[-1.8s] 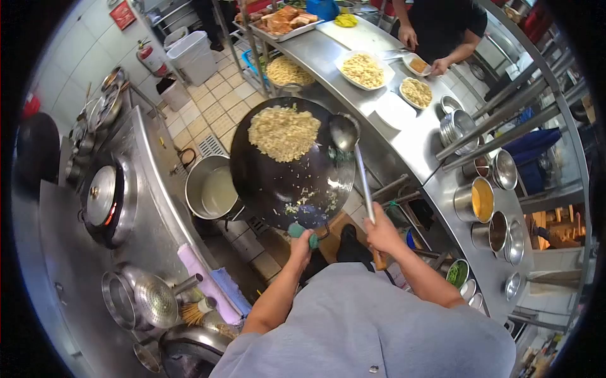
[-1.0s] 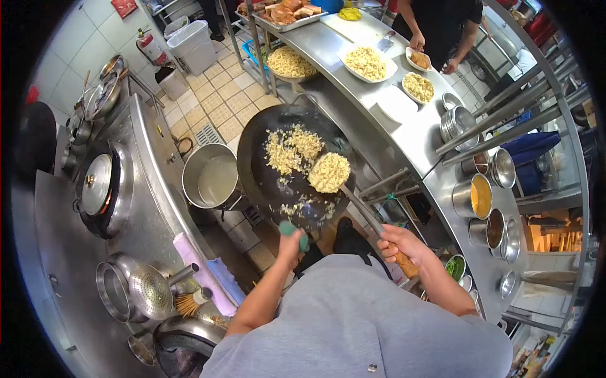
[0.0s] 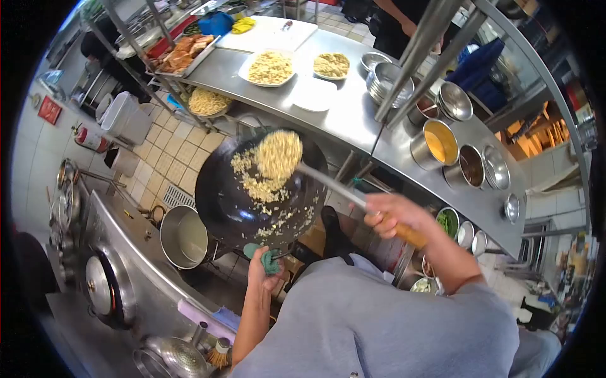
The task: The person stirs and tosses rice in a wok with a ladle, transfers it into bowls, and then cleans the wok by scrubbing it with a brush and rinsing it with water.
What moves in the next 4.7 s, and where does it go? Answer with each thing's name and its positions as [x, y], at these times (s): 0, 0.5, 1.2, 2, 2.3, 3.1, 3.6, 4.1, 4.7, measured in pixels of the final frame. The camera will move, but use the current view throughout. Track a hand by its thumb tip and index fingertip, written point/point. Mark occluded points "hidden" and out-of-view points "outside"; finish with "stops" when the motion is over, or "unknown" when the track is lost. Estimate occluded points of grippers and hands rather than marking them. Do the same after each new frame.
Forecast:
black wok: [261, 191] [265, 181] [253, 184] [264, 194] [264, 187] [245, 195] [260, 219] [236, 187] [201, 63]
steel ladle with wooden handle: [317, 177] [342, 107] [291, 185] [321, 157] [316, 189] [293, 171] [275, 213] [288, 71] [262, 66]
green cloth: [263, 257] [263, 252] [261, 240] [269, 247] [270, 237] [270, 245] [271, 252] [244, 254] [221, 125]
fried rice: [275, 161] [267, 167] [258, 179] [268, 185] [268, 183] [238, 173] [252, 201] [269, 67] [269, 67]
left hand: [266, 246]/[272, 251] [265, 238]/[276, 241] [260, 227]/[268, 229] [269, 236]/[276, 237] [270, 225]/[274, 228] [270, 236]/[272, 238] [270, 242]/[272, 247] [246, 241]/[250, 245] [223, 115]/[227, 118]
right hand: [370, 205]/[357, 207] [370, 152]/[370, 136] [340, 234]/[342, 228] [350, 214]/[352, 199] [350, 245]/[352, 242] [324, 213]/[325, 198] [313, 213]/[302, 219] [313, 136]/[316, 123] [297, 119]/[290, 120]

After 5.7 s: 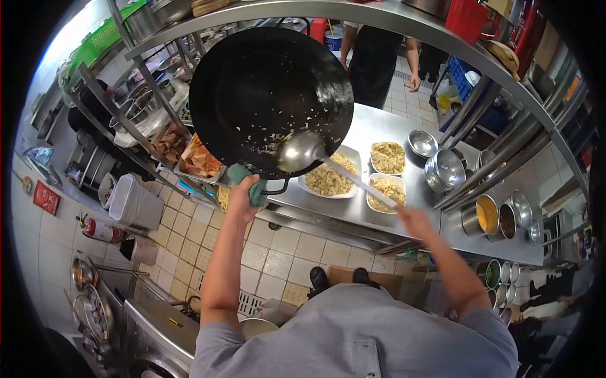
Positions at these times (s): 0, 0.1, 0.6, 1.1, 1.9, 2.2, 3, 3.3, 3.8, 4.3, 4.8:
black wok: [271, 103] [281, 105] [287, 108] [282, 103] [270, 114] [259, 107] outside outside outside outside outside
steel ladle with wooden handle: [339, 168] [344, 143] [349, 123] [349, 127] [346, 146] [372, 178] [285, 264] outside hidden outside hidden
green cloth: [248, 184] [254, 186] [277, 191] [289, 184] [272, 197] [279, 174] outside outside outside outside outside
left hand: [258, 174]/[259, 177] [264, 177]/[265, 180] [283, 183]/[284, 182] [294, 173]/[291, 171] [276, 189]/[275, 186] [279, 168]/[275, 167] outside outside outside outside outside
right hand: [394, 212]/[388, 196] [410, 191]/[404, 176] [409, 183]/[407, 170] [388, 195]/[389, 180] [400, 197]/[399, 187] [416, 235]/[418, 219] [396, 267]/[388, 261] [347, 343]/[337, 343] outside outside outside

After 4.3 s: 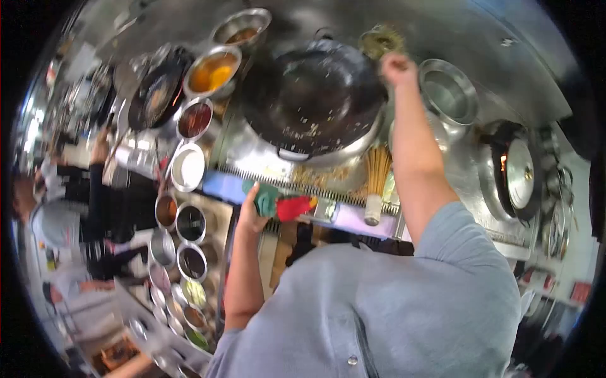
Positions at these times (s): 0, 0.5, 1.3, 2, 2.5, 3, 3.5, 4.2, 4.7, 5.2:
black wok: [312, 102] [312, 102] [308, 98] [294, 101] [303, 97] [313, 97] stops
steel ladle with wooden handle: [388, 49] [439, 54] [448, 100] [391, 154] [414, 120] [453, 112] [429, 129] [462, 104] [465, 122] [477, 111]
green cloth: [263, 198] [296, 199] [289, 206] stops
perforated steel skimmer: [428, 137] [428, 137] [428, 137] [428, 137] [428, 137] [428, 137] [428, 137] [428, 137] [421, 140] [422, 105]
red-wrapped stove valve lever: [294, 208] [308, 205] stops
left hand: [255, 182]/[268, 187] [298, 211]/[288, 193] [301, 158]/[296, 157] [292, 177]/[287, 156] [290, 168]/[289, 160] [303, 160]/[299, 159] [303, 158]/[299, 157] [317, 207]/[318, 203] [408, 215]/[409, 224] [404, 191]/[402, 196]
right hand: [393, 56]/[396, 58] [443, 104]/[448, 98] [466, 119]/[465, 118] [417, 228]/[410, 215] [407, 214]/[419, 197] [463, 120]/[467, 125] [462, 185]/[440, 160] [451, 161]/[459, 151] [484, 139]/[487, 143] [523, 173]/[496, 149]

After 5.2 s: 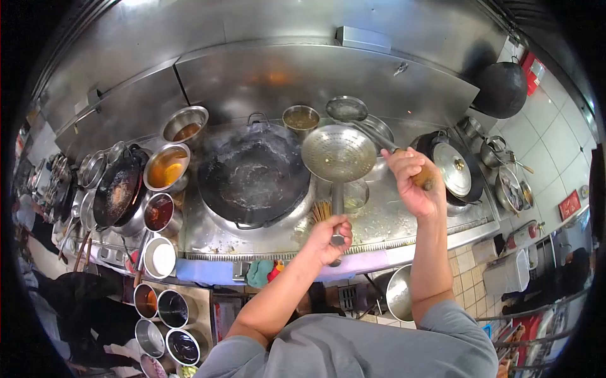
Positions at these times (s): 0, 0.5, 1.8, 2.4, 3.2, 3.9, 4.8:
steel ladle with wooden handle: [371, 134] [307, 186] [350, 153] [311, 192] [377, 244] stops
perforated steel skimmer: [339, 153] [255, 175] [254, 173] [257, 175] [253, 174] [240, 171] [246, 166]
bamboo wok brush: [321, 215] [321, 215] [321, 215] [321, 215] [322, 227] [270, 172] [272, 163]
left hand: [343, 218]/[344, 222] [272, 219]/[273, 225] [231, 217]/[236, 230] [224, 220]/[229, 228] [226, 229]/[227, 221] [226, 233]/[225, 229] [226, 228]/[228, 223]
right hand: [413, 150]/[388, 149] [344, 203]/[329, 206] [366, 161]/[343, 154] [317, 253]/[318, 244] [326, 261]/[338, 244] [287, 180]/[282, 168] [289, 178]/[286, 171]

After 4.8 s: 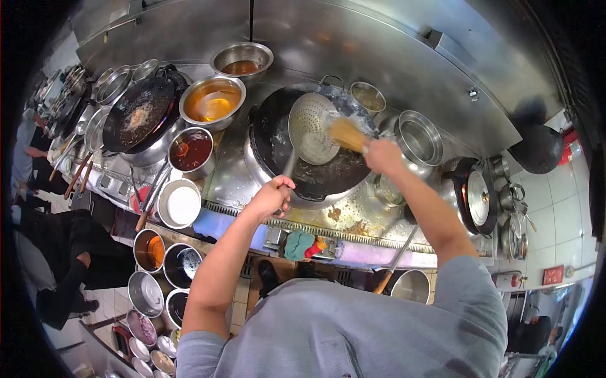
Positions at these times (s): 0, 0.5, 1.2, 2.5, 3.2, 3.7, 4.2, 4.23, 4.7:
steel ladle with wooden handle: [405, 246] [405, 246] [405, 246] [405, 246] [405, 246] [405, 246] [427, 235] [427, 236] [427, 224]
perforated steel skimmer: [314, 129] [322, 142] [320, 139] [316, 139] [311, 130] [341, 98] [404, 185] [403, 187] [399, 181]
bamboo wok brush: [349, 137] [323, 149] [319, 137] [338, 138] [413, 204] [409, 239] [421, 228] stops
left hand: [290, 194]/[293, 189] [288, 192]/[287, 187] [280, 191]/[282, 187] [287, 187]/[288, 181] [273, 206]/[279, 197] [304, 217]/[310, 212] [406, 231]/[405, 224] [406, 231]/[405, 224] [398, 261]/[395, 253]
right hand: [367, 160]/[363, 152] [351, 152]/[345, 141] [343, 147]/[339, 141] [352, 149]/[350, 146] [408, 228]/[414, 211] [383, 260]/[390, 249] [420, 277]/[421, 275] [421, 277]/[422, 275] [404, 281]/[406, 282]

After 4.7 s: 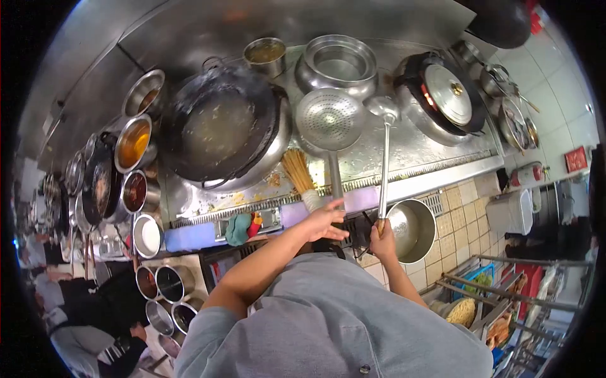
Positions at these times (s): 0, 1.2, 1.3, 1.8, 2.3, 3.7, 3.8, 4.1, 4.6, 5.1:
steel ladle with wooden handle: [386, 146] [339, 159] stops
bamboo wok brush: [302, 180] [201, 154] [195, 165] [199, 156] [220, 131] [206, 117] [206, 95] [179, 109] [214, 95] [229, 123]
left hand: [342, 210]/[342, 199] [214, 186]/[215, 187] [215, 186]/[215, 188] [214, 187]/[214, 188] [210, 189]/[211, 190] [211, 189]/[211, 189] [210, 189]/[211, 189] [209, 189]/[209, 190] [204, 186]/[206, 190] [191, 181]/[194, 185]
right hand: [373, 225]/[377, 226] [228, 173]/[224, 152] [219, 168]/[215, 151] [219, 154]/[219, 141] [235, 128]/[238, 121] [227, 127]/[228, 117] [226, 116]/[227, 105] [199, 128]/[205, 117] [233, 105]/[237, 99] [266, 154]/[258, 128]

